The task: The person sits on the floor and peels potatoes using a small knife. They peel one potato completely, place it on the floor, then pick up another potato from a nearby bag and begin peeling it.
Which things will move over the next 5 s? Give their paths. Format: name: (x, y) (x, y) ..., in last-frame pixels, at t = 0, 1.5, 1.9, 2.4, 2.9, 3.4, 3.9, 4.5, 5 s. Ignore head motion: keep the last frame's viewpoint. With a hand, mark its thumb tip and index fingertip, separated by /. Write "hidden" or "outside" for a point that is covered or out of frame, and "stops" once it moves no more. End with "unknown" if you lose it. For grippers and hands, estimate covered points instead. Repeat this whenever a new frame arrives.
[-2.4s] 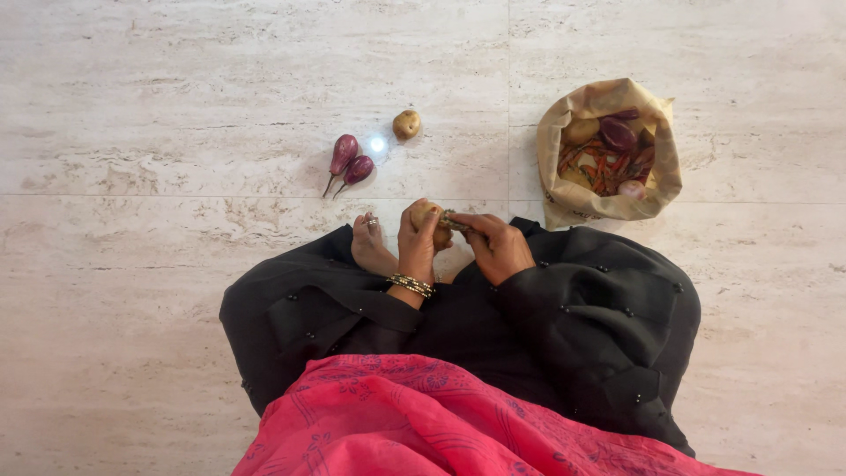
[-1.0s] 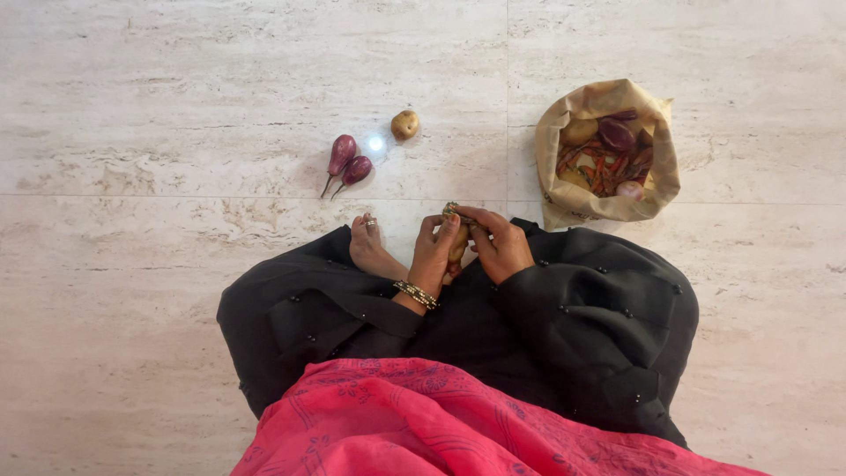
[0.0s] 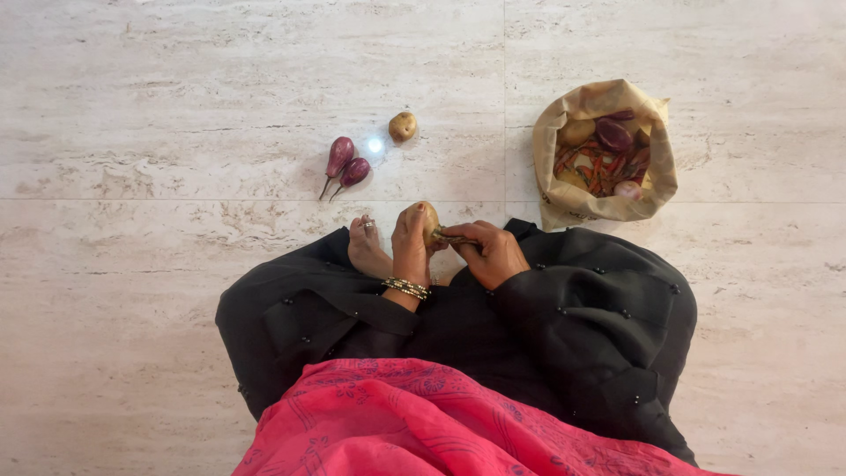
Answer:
brown potato: (424, 223) (447, 233) (428, 222) (447, 236) (442, 233) (430, 226) (455, 240) (423, 218) (454, 236)
small peeling knife: (452, 238) (463, 217) (459, 230) (471, 216) (464, 222) (460, 228) (472, 222) (455, 244) (471, 216)
left hand: (418, 206)/(425, 204) (463, 224)/(455, 226) (435, 209)/(433, 210) (452, 218)/(458, 229) (433, 212)/(441, 220) (434, 211)/(433, 208) (452, 215)/(464, 217) (435, 208)/(424, 200) (446, 214)/(464, 220)
right hand: (458, 243)/(446, 227) (472, 229)/(461, 206) (464, 236)/(454, 219) (476, 224)/(468, 206) (471, 233)/(459, 211) (471, 234)/(455, 216) (474, 230)/(462, 210) (462, 248)/(445, 234) (477, 222)/(463, 201)

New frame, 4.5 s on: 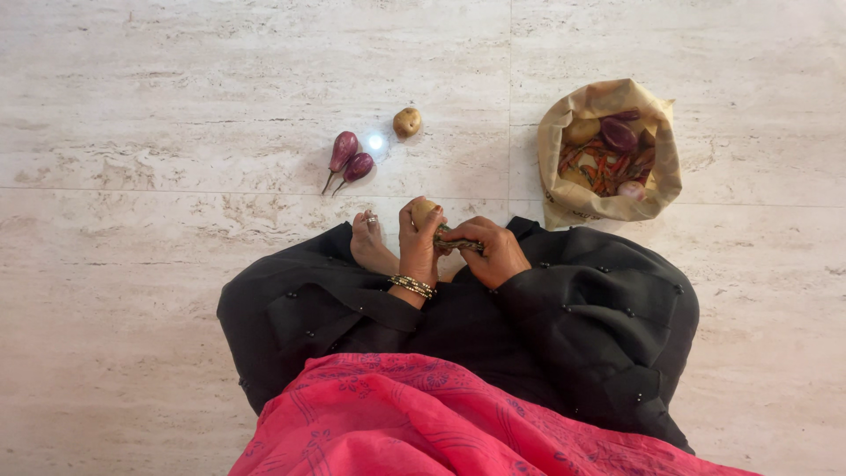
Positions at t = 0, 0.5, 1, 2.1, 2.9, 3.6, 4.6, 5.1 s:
brown potato: (424, 217) (455, 235) (440, 229) (451, 246) (451, 244) (438, 240) (451, 237) (445, 233)
small peeling knife: (456, 243) (472, 216) (462, 226) (465, 230) (467, 229) (461, 238) (472, 228) (469, 228)
left hand: (436, 208)/(425, 200) (447, 214)/(465, 219) (426, 211)/(443, 214) (436, 220)/(454, 223) (439, 212)/(457, 241) (432, 213)/(440, 211) (429, 221)/(450, 222) (456, 221)/(454, 220)
right hand: (463, 248)/(446, 233) (478, 222)/(465, 200) (469, 235)/(455, 214) (470, 235)/(456, 217) (472, 239)/(459, 215) (459, 245)/(450, 222) (473, 235)/(463, 209) (471, 237)/(460, 210)

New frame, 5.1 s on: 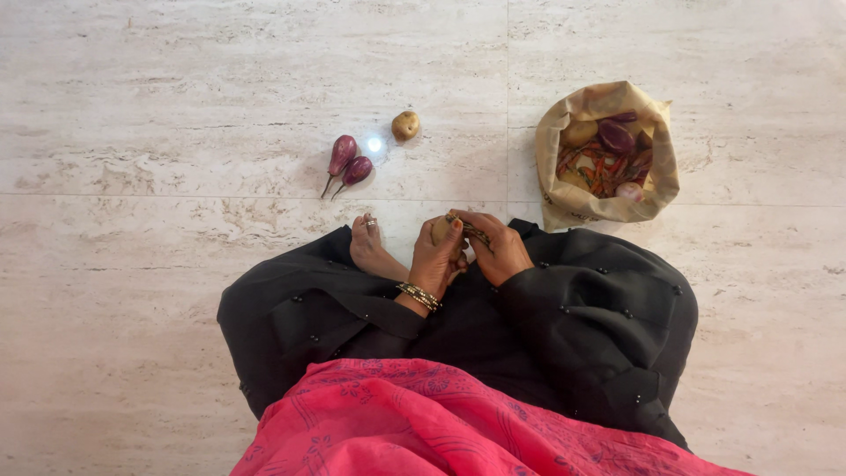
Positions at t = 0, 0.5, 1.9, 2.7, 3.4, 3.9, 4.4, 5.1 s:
brown potato: (444, 234) (437, 223) (456, 247) (468, 250) (437, 231) (432, 226) (453, 241) (445, 229)
left hand: (456, 222)/(454, 221) (445, 212)/(440, 211) (459, 227)/(463, 231) (465, 229)/(471, 227) (419, 212)/(435, 214) (443, 214)/(431, 215) (456, 230)/(457, 218) (446, 213)/(444, 211)

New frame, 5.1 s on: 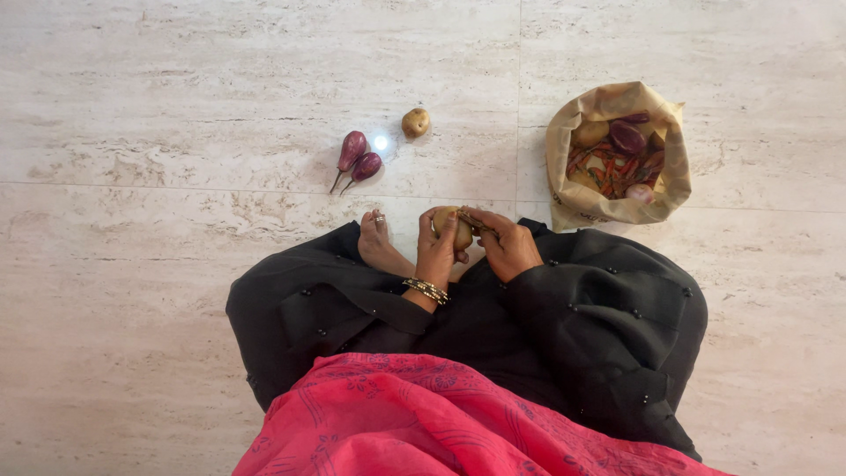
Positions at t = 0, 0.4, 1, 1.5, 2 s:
brown potato: (451, 227) (446, 224) (464, 234) (440, 222) (464, 241)
left hand: (452, 212)/(450, 210) (446, 208)/(442, 204) (471, 222)/(461, 217) (449, 210)/(441, 208) (456, 218)/(471, 226)

